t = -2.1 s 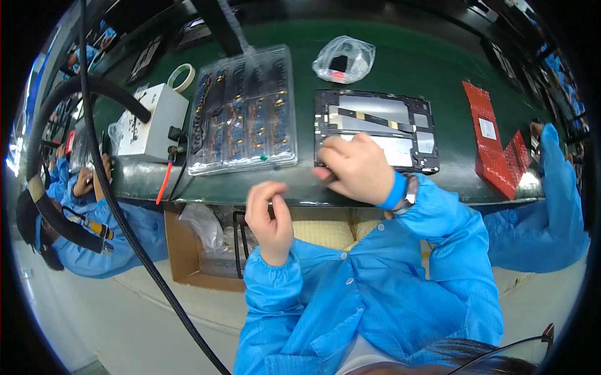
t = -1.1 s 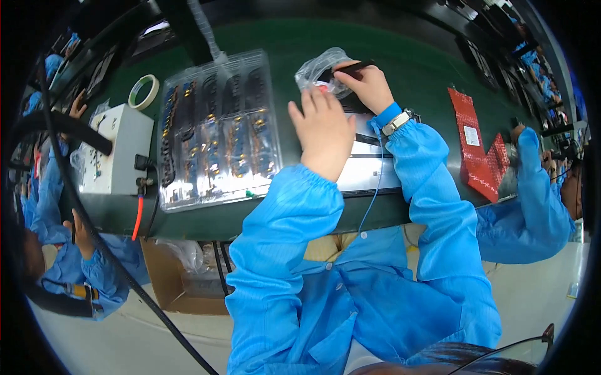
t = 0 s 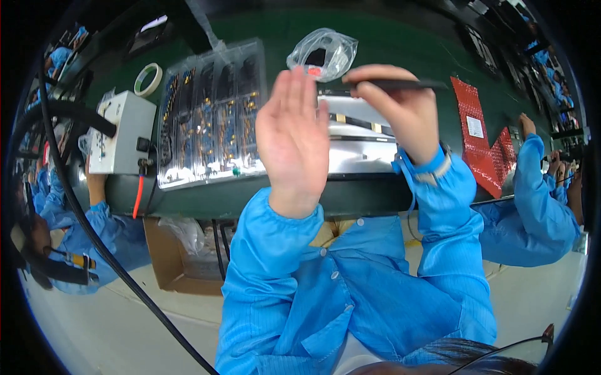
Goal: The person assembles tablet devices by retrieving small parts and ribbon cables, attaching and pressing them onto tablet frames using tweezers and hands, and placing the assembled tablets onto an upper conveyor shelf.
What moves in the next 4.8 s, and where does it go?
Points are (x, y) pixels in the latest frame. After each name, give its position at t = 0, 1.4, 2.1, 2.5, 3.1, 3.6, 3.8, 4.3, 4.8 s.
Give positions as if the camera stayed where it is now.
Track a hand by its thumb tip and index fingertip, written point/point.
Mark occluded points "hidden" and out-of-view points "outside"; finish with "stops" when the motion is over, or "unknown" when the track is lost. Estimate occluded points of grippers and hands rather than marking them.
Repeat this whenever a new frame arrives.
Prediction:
black tweezers: (396, 84) (375, 234) (177, 235) (126, 254) (475, 113) (389, 91) (389, 98) (394, 98) (394, 101)
left hand: (273, 94)/(288, 68) (247, 192)/(259, 131) (147, 250)/(138, 230) (128, 278)/(119, 264) (357, 111)/(355, 97) (350, 114)/(345, 98) (351, 117)/(348, 99) (348, 119)/(352, 101) (348, 119)/(343, 79)
right hand: (361, 89)/(351, 75) (344, 244)/(333, 227) (168, 259)/(163, 251) (119, 267)/(121, 269) (466, 108)/(456, 83) (374, 98)/(368, 93) (373, 103)/(368, 98) stops

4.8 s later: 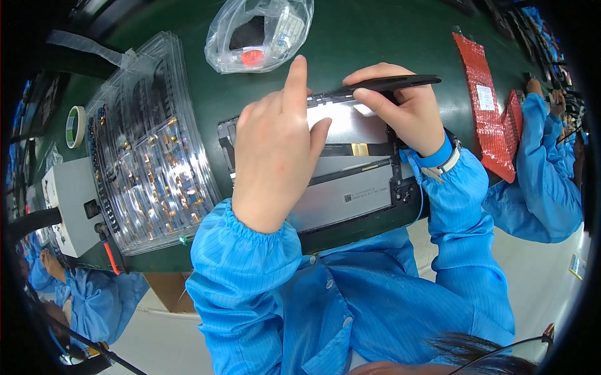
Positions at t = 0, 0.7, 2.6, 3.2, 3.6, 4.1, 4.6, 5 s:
black tweezers: (385, 84) (383, 87) (385, 86) (384, 86) (386, 86) (440, 63) (429, 164) (457, 156)
left hand: (318, 120)/(300, 63) (317, 120)/(301, 64) (317, 120)/(302, 66) (317, 120)/(303, 67) (317, 122)/(303, 68) (316, 127)/(309, 69) (276, 248)/(239, 228) (93, 120)/(96, 110)
right hand: (357, 96)/(348, 81) (356, 99)/(346, 82) (357, 99)/(348, 84) (356, 98)/(346, 82) (357, 98)/(347, 83) (410, 72)/(398, 64) (422, 162)/(422, 153) (445, 147)/(435, 144)

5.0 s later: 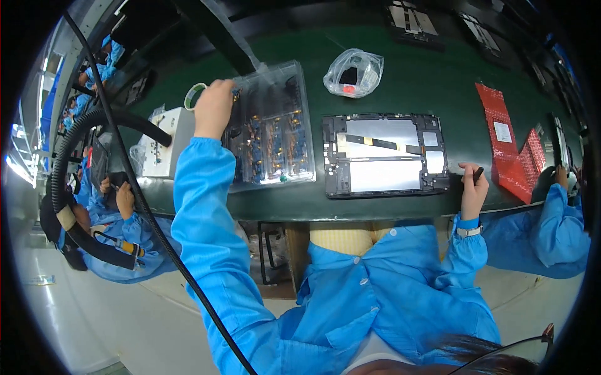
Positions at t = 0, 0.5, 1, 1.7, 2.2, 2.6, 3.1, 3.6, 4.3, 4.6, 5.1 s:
black tweezers: (477, 174) (480, 175) (467, 218) (427, 198) (400, 232) (396, 235) (405, 220) (411, 231) (439, 233) (428, 241) (419, 239)
black ribbon cable: hidden hidden hidden (399, 175) (396, 176) (374, 201) (380, 200) (384, 211) (390, 210) (384, 203) (371, 220)
clear backing film: hidden hidden hidden hidden hidden (267, 239) (240, 252) hidden hidden hidden hidden
left hand: (233, 92)/(237, 87) (232, 90)/(236, 87) (222, 146)/(221, 139) (391, 233)/(401, 221) (374, 203)/(383, 194) (270, 221)/(270, 214) (247, 241)/(246, 239) (367, 198)/(366, 184) (389, 212)/(386, 206) (379, 203)/(375, 196) (280, 183)/(282, 176)
right hand: (468, 167)/(462, 166) (470, 165)/(463, 165) (444, 203)/(436, 204) (395, 198)/(388, 190) (390, 210)/(391, 196) (383, 215)/(379, 204) (378, 217)/(375, 208) (382, 226)/(380, 217) (393, 219)/(396, 207) (382, 219)/(388, 207) (377, 218)/(378, 209)

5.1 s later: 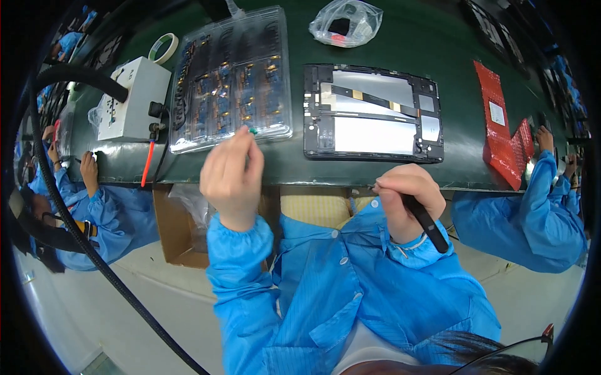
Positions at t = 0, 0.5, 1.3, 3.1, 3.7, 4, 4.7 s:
black tweezers: (423, 218) (448, 207) hidden (444, 78) (418, 85) (417, 84) (433, 79)
black ribbon cable: (364, 192) (402, 178) (377, 112) (391, 89) (391, 89) (391, 89) hidden
left hand: (249, 143)/(251, 134) (248, 153)/(251, 134) (375, 94)/(372, 69) (359, 109)/(374, 86) (368, 107)/(376, 91) (371, 104)/(378, 99) (375, 103)/(381, 100)
right hand: (370, 189)/(375, 179) (412, 177)/(416, 167) (390, 96)/(384, 85) (431, 85)/(429, 75) (423, 88)/(425, 81) (423, 88)/(423, 80) (437, 81)/(437, 67)

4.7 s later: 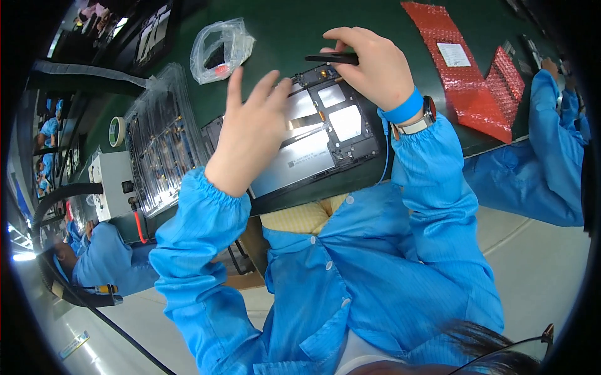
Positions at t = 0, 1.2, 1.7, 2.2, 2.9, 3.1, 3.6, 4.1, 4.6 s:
open-backed tablet: (296, 133) (293, 147) (341, 129) (404, 145) (291, 139) (286, 145) (273, 151) (184, 7) (187, 32)
black foam pad: hidden hidden (194, 227) (194, 227) (244, 223) (256, 222) (282, 220) (194, 33) (195, 49)
black tweezers: (332, 58) (281, 106) hidden hidden hidden hidden (409, 121) (365, 44) (371, 98)
black ribbon cable: hidden hidden hidden hidden (259, 118) (259, 118) (268, 99) hidden hidden
left hand: (273, 120)/(282, 112) (305, 184)/(310, 163) (345, 200)/(373, 179) (362, 208)/(344, 167) (280, 243)/(291, 216) (236, 224)/(225, 199) (214, 224)/(208, 194) (113, 64)/(121, 57) (141, 69)/(149, 66)
right hand: (339, 58)/(331, 41) (308, 102)/(285, 98) (261, 38)/(247, 18) (346, 1)/outside (300, 91)/(276, 86) (312, 86)/(275, 77) (378, 130)/(371, 104) (343, 39)/(330, 40) (344, 85)/(331, 84)

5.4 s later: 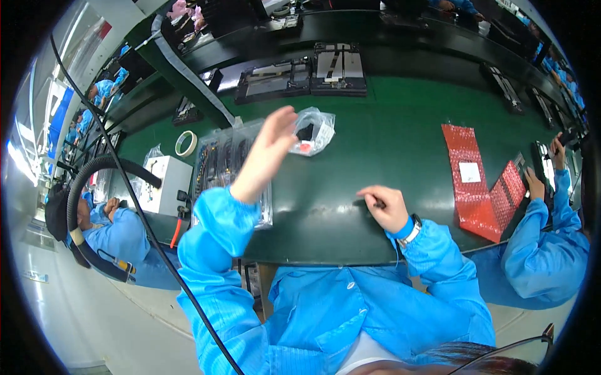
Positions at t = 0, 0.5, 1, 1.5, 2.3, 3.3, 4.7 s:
black tweezers: (378, 203) (372, 180) (354, 189) (341, 207) (360, 227) (251, 268) (328, 267)
open-backed tablet with foam pad: (338, 68) (338, 68) (338, 68) (338, 68) (308, 62) (354, 215) (342, 197)
left hand: (293, 139)/(292, 108) (358, 191)/(358, 164) (355, 187)/(363, 176) (345, 211)/(355, 215) (360, 220)/(369, 226) (231, 263)/(255, 263) (329, 270)/(347, 246)
right hand: (367, 196)/(361, 194) (368, 190)/(369, 178) (355, 199)/(351, 185) (370, 121)/(375, 110) (342, 75)/(334, 62) (335, 250)/(314, 245) (330, 282)/(321, 260)

